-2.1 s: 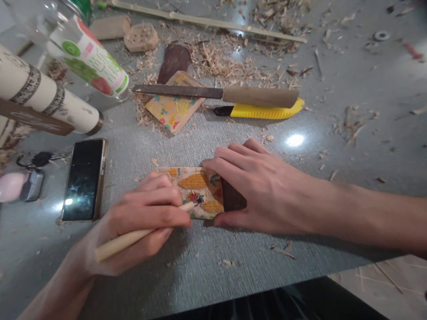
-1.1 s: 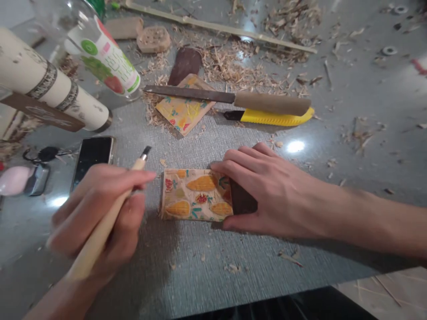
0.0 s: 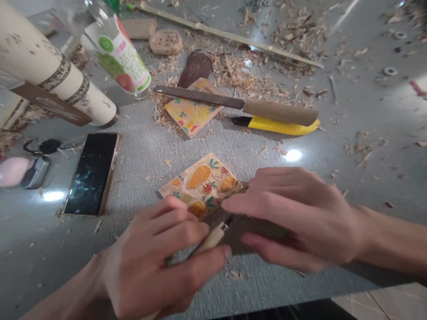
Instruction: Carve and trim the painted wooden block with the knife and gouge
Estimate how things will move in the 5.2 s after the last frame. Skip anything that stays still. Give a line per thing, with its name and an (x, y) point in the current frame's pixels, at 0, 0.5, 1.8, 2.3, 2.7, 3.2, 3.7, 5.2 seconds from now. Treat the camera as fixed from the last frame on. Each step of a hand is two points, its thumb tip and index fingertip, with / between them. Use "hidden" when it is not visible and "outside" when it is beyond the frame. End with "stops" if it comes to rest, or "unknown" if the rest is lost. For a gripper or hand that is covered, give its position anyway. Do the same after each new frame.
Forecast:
wooden block painted with orange fruit: (202, 188) (202, 190) (207, 188) (204, 200) (206, 191) (233, 206) (218, 186) (214, 190)
small wooden-handled gouge: (199, 252) (150, 180) (138, 150) stops
yellow utility knife: (275, 126) (275, 126) (275, 126) (270, 122) (281, 130) (272, 170) (273, 161) (263, 191)
long metal file with wooden handle: (236, 104) (236, 104) (236, 104) (238, 86) (232, 88) stops
left hand: (222, 248)/(230, 230) (169, 183)/(175, 157) (208, 205)/(208, 156) (226, 208)/(212, 181) (224, 185)/(200, 154) (229, 211)/(208, 160) (227, 193)/(201, 146) (231, 203)/(205, 172)
right hand: (240, 227)/(225, 216) (231, 189)/(227, 188) (250, 111)/(260, 111) (249, 123)/(254, 113) (270, 119)/(276, 149) (231, 186)/(248, 193) (262, 167)/(255, 170) (254, 191)/(274, 209)

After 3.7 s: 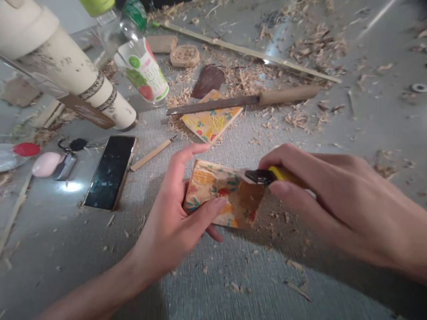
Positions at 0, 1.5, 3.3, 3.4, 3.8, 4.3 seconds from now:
wooden block painted with orange fruit: (223, 195) (220, 199) (225, 217) stops
yellow utility knife: (280, 176) (267, 205) hidden hidden (267, 200) (264, 202)
left hand: (232, 203)/(210, 156) (235, 213)/(212, 182) (242, 224)/(215, 185) (240, 225)/(215, 187) (238, 220)/(216, 188) (238, 217)/(216, 188)
right hand: (268, 181)/(261, 183) (259, 204)/(278, 224) unknown

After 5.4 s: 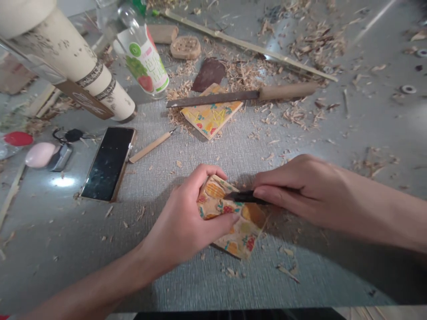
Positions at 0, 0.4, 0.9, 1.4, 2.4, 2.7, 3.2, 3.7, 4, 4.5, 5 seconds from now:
wooden block painted with orange fruit: (232, 216) (223, 197) (222, 196) (223, 198) (228, 209) (232, 213) (229, 208) (228, 208) (232, 213) (230, 212) (232, 216)
yellow utility knife: (262, 194) (270, 185) (268, 190) (269, 193) (269, 192) (268, 192) (270, 190) (265, 193) (261, 193) (255, 192) (264, 194)
left hand: (240, 214)/(225, 186) (227, 192)/(217, 166) (244, 209)/(218, 176) (243, 202)/(219, 174) (240, 209)/(216, 180) (243, 214)/(218, 181) (237, 205)/(218, 178) (235, 208)/(220, 180) (233, 210)/(224, 187) (230, 207)/(221, 185) (237, 212)/(226, 186)
right hand: (248, 190)/(272, 210) (261, 187)/(261, 186) (262, 192)/(260, 192) (259, 192)/(268, 201) unknown

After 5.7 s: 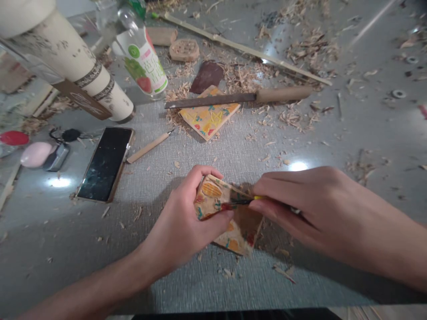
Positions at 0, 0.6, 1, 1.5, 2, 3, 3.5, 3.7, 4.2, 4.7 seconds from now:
wooden block painted with orange fruit: (228, 213) (228, 213) (228, 213) (231, 217) (228, 214) (224, 207) stops
yellow utility knife: (260, 198) (261, 195) (255, 197) (259, 196) (273, 183) (271, 193) (270, 206) (269, 205) (270, 206) (272, 210)
left hand: (231, 208)/(221, 186) (232, 208)/(221, 185) (227, 210)/(221, 186) (235, 213)/(224, 186) (223, 196)/(220, 184) (237, 213)/(212, 181) (241, 220)/(212, 182) (243, 219)/(211, 183) (252, 223)/(214, 175) (253, 226)/(214, 184)
right hand: (252, 201)/(274, 217) (256, 199)/(272, 212) (254, 199)/(273, 219) (247, 193)/(273, 213) (253, 183)/(271, 200) (260, 197)/(264, 198) (262, 212)/(272, 219) (260, 208)/(268, 216) (261, 205)/(269, 217) (262, 210)/(265, 215)

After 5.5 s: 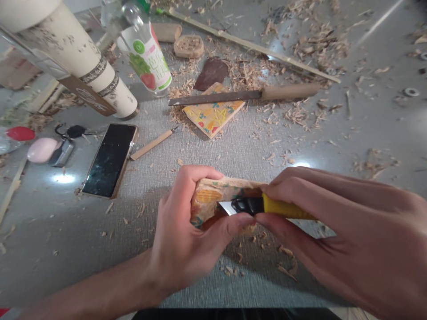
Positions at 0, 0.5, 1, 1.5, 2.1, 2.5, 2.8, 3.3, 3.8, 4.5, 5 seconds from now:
wooden block painted with orange fruit: (227, 202) (227, 200) (225, 202) (227, 203) (233, 214) (233, 214) (233, 212) (234, 209) (233, 208) stops
yellow utility knife: (275, 206) (273, 203) (269, 197) (268, 198) (262, 198) (263, 196) (261, 200) (279, 192) (271, 195) (271, 196) (272, 204)
left hand: (257, 218)/(221, 186) (258, 209)/(219, 179) (250, 210)/(214, 175) (252, 217)/(215, 178) (251, 224)/(225, 186) (250, 223)/(225, 185) (249, 215)/(223, 183) (248, 213)/(221, 181) (248, 212)/(222, 180) (249, 217)/(221, 181) (259, 222)/(222, 184)
right hand: (265, 203)/(270, 216) (267, 199)/(273, 216) (265, 196)/(278, 214) (263, 197)/(270, 212) (260, 196)/(283, 218) (255, 195)/(274, 215) (257, 192)/(266, 213) (263, 183)/(282, 204) (265, 193)/(275, 205) (265, 196)/(277, 208) (263, 202)/(280, 215)

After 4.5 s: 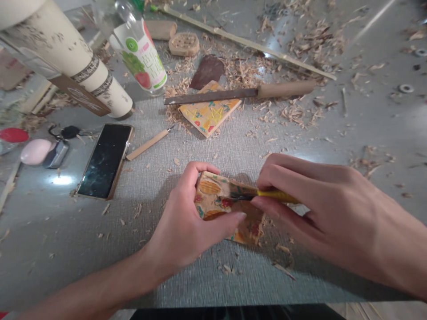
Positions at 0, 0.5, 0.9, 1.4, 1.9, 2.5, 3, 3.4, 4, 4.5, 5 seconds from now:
wooden block painted with orange fruit: (229, 208) (228, 206) (225, 206) (222, 198) (221, 185) stops
yellow utility knife: (267, 195) (268, 202) (270, 208) (268, 201) (267, 197) (266, 200) (265, 202) (266, 205) (262, 197) (263, 203) (262, 204)
left hand: (246, 215)/(218, 180) (255, 220)/(218, 183) (246, 215)/(219, 188) (249, 210)/(205, 176) (222, 191)/(202, 164) (236, 210)/(209, 176) (244, 209)/(210, 178) (240, 204)/(211, 182) (238, 196)/(198, 176) (245, 208)/(203, 178) (254, 208)/(204, 178)
right hand: (261, 195)/(273, 206) (259, 200)/(276, 214) (262, 205)/(281, 228) (262, 200)/(272, 210) (264, 198)/(256, 202) (264, 197)/(252, 204) (261, 200)/(247, 205) (261, 203)/(259, 214) (267, 200)/(270, 223) (262, 199)/(262, 216) (260, 200)/(262, 218)

